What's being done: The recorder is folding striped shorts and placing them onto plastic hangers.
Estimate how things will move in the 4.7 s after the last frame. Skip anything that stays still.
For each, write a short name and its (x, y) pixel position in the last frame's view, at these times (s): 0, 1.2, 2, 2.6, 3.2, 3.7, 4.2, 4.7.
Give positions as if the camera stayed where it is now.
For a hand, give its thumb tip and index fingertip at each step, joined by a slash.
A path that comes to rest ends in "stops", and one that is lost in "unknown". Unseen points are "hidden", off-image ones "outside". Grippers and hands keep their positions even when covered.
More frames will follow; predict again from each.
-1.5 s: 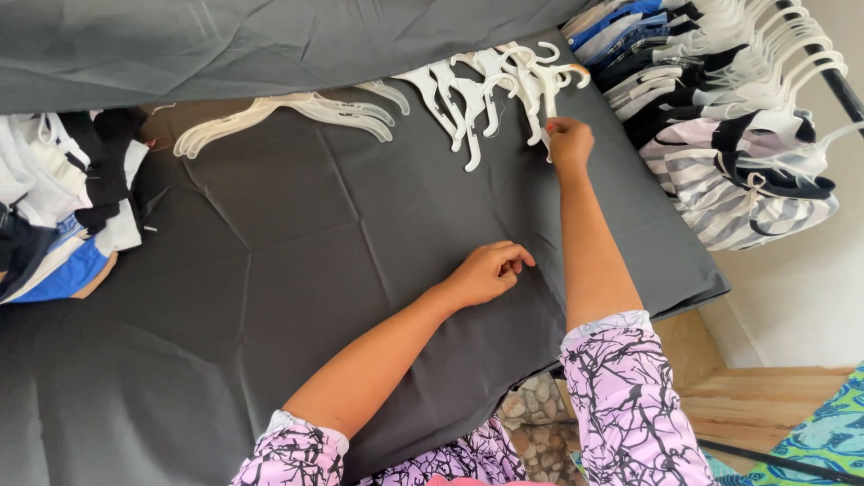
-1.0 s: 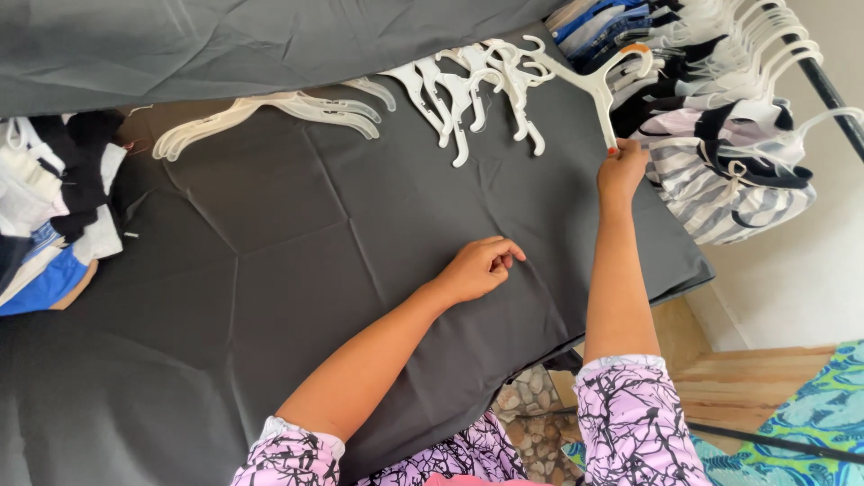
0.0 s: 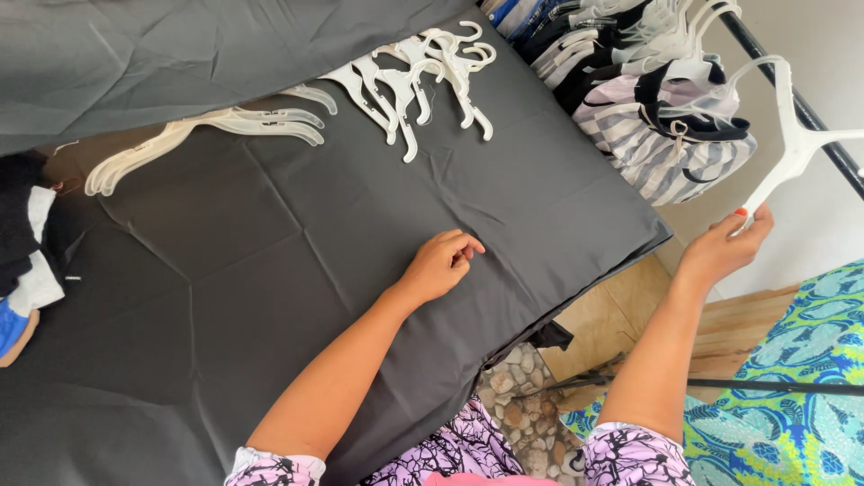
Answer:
white plastic hanger with orange mark: (799, 143) (801, 107) (701, 124) (691, 121) (784, 99) (751, 102) (547, 131) (535, 143)
right hand: (742, 219)/(752, 201) (759, 191)/(760, 170) (690, 179)/(685, 172) (676, 176)/(680, 172) (744, 169)/(742, 160) (703, 165)/(700, 165) (565, 173)/(563, 173) (528, 174)/(534, 161)

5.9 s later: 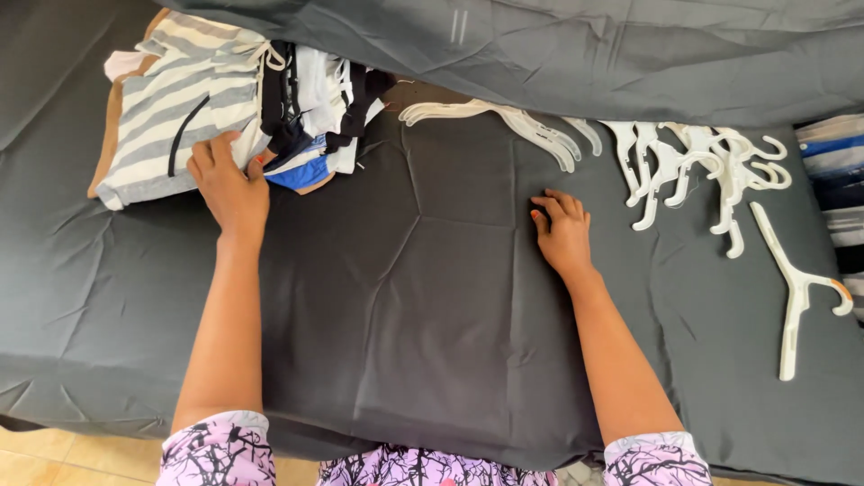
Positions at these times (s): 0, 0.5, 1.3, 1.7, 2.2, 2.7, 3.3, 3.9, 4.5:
gray and white striped shorts: (189, 115) (206, 108) (460, 290) (457, 283) (477, 287) (482, 267) stops
left hand: (262, 162)/(240, 139) (237, 140)/(233, 138) (444, 277)/(461, 233) (453, 270)/(456, 231) (447, 343)/(459, 306) (470, 252)/(480, 214) (462, 327)/(475, 288) (440, 289)/(434, 241) (439, 254)/(441, 215)
right hand: (532, 214)/(533, 204) (531, 214)/(532, 204) (576, 200)/(569, 190) (506, 243)/(519, 212) (547, 290)/(551, 249) (508, 240)/(513, 204) (489, 326)/(491, 280) (530, 279)/(554, 241) (570, 274)/(589, 242)

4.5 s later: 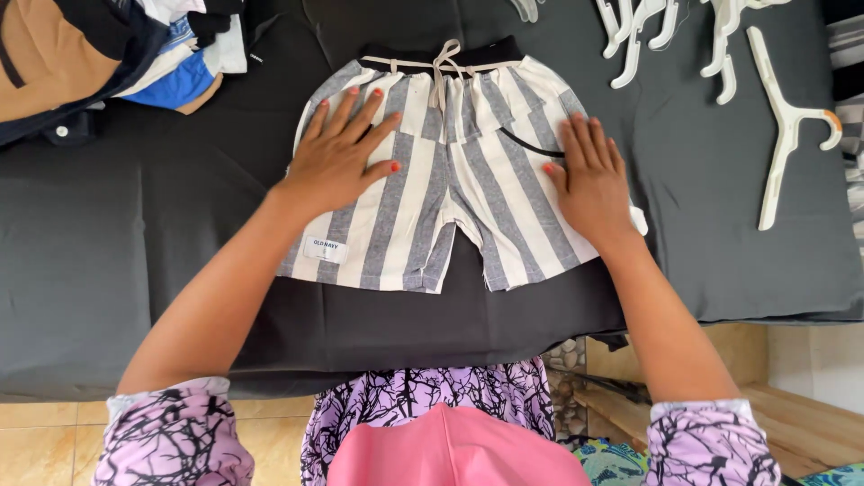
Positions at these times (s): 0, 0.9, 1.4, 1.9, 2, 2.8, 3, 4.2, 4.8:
gray and white striped shorts: (450, 169) (468, 180) (422, 182) (422, 182) (422, 182) (422, 182) (422, 182) (422, 182) (504, 174)
left hand: (396, 163)/(391, 113) (359, 157)/(368, 134) (366, 148)/(357, 145) (352, 159)/(384, 124) (363, 164)/(388, 139) (378, 186)/(386, 129) (378, 187)/(386, 130) (405, 117)/(399, 104) (487, 63)/(509, 60)
right hand: (549, 164)/(569, 122) (571, 155)/(560, 117) (416, 184)/(408, 158) (434, 151)/(435, 103) (429, 156)/(437, 105) (432, 221)/(440, 161) (433, 192)/(457, 137) (485, 245)/(534, 195) (580, 230)/(603, 213)

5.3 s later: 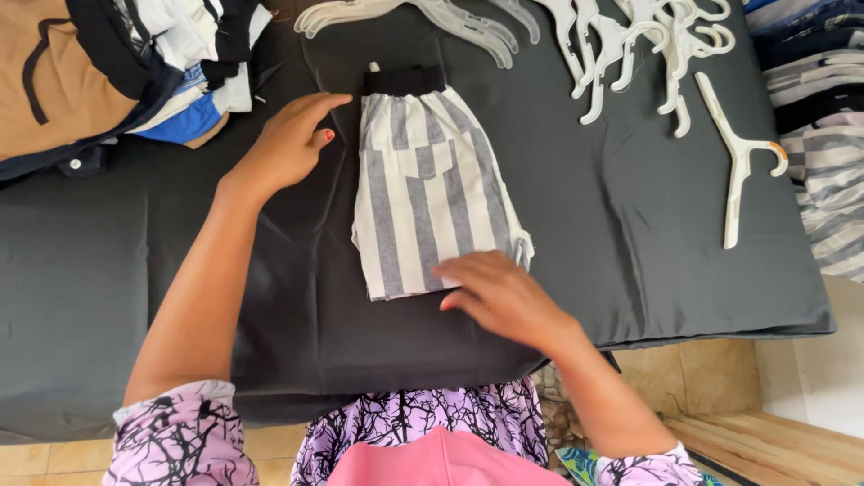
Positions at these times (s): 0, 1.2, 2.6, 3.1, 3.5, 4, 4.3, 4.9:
gray and white striped shorts: (432, 189) (432, 189) (432, 189) (432, 189) (432, 189) (428, 184) (423, 189) (407, 187)
left hand: (323, 137)/(346, 100) (416, 207)/(414, 156) (409, 188)/(395, 137) (433, 269)/(437, 219) (421, 228)/(419, 233) (402, 193)/(410, 172) (373, 185)/(364, 151) (258, 165)/(257, 140)
right hand: (447, 303)/(437, 273) (429, 215)/(433, 166) (422, 173)/(434, 131) (447, 254)/(453, 212) (496, 219)/(508, 201) (429, 238)/(437, 231) (419, 194)/(416, 189) (488, 198)/(486, 158)

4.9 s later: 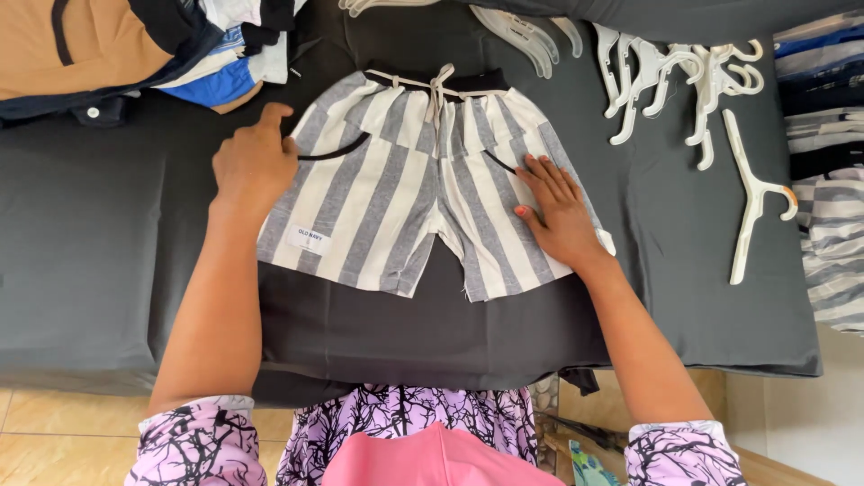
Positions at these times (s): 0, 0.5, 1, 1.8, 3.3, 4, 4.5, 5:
gray and white striped shorts: (435, 186) (435, 186) (435, 186) (435, 186) (435, 186) (434, 183) (441, 210) (443, 209)
left hand: (285, 144)/(286, 117) (432, 169)/(427, 118) (401, 154)/(397, 116) (372, 228)/(377, 184) (420, 150)/(420, 110) (387, 105)/(382, 66) (395, 137)/(390, 96) (403, 111)/(392, 88)
right hand: (514, 208)/(516, 168) (454, 164)/(472, 121) (506, 150)/(520, 116) (501, 226)/(499, 188) (473, 148)/(477, 112) (512, 203)/(521, 167) (521, 241)/(525, 205) (531, 188)/(532, 174)

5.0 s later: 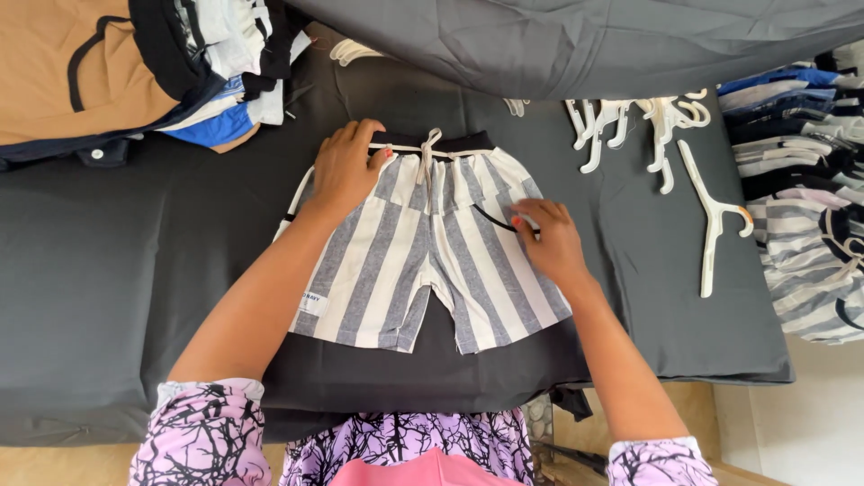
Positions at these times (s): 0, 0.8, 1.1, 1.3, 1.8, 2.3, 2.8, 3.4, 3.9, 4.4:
clear plastic hanger: hidden hidden hidden (523, 104) (497, 93) (451, 166) (462, 160) (622, 67) (575, 79) (544, 131)
left hand: (389, 153)/(378, 133) (384, 157)/(381, 141) (385, 159)/(385, 143) (384, 158)/(386, 143) (384, 157)/(385, 142) (383, 155)/(383, 139) (384, 158)/(383, 144) (397, 161)/(414, 160) (400, 151)/(414, 147) (383, 142)/(392, 120)
right hand: (512, 221)/(511, 208) (504, 107)/(522, 96) (517, 109)/(527, 104) (527, 104)/(538, 101) (564, 122)/(560, 116) (531, 170)/(534, 154) (476, 182)/(482, 157) (595, 101)/(608, 80) (573, 100)/(589, 93) (552, 144)/(563, 136)

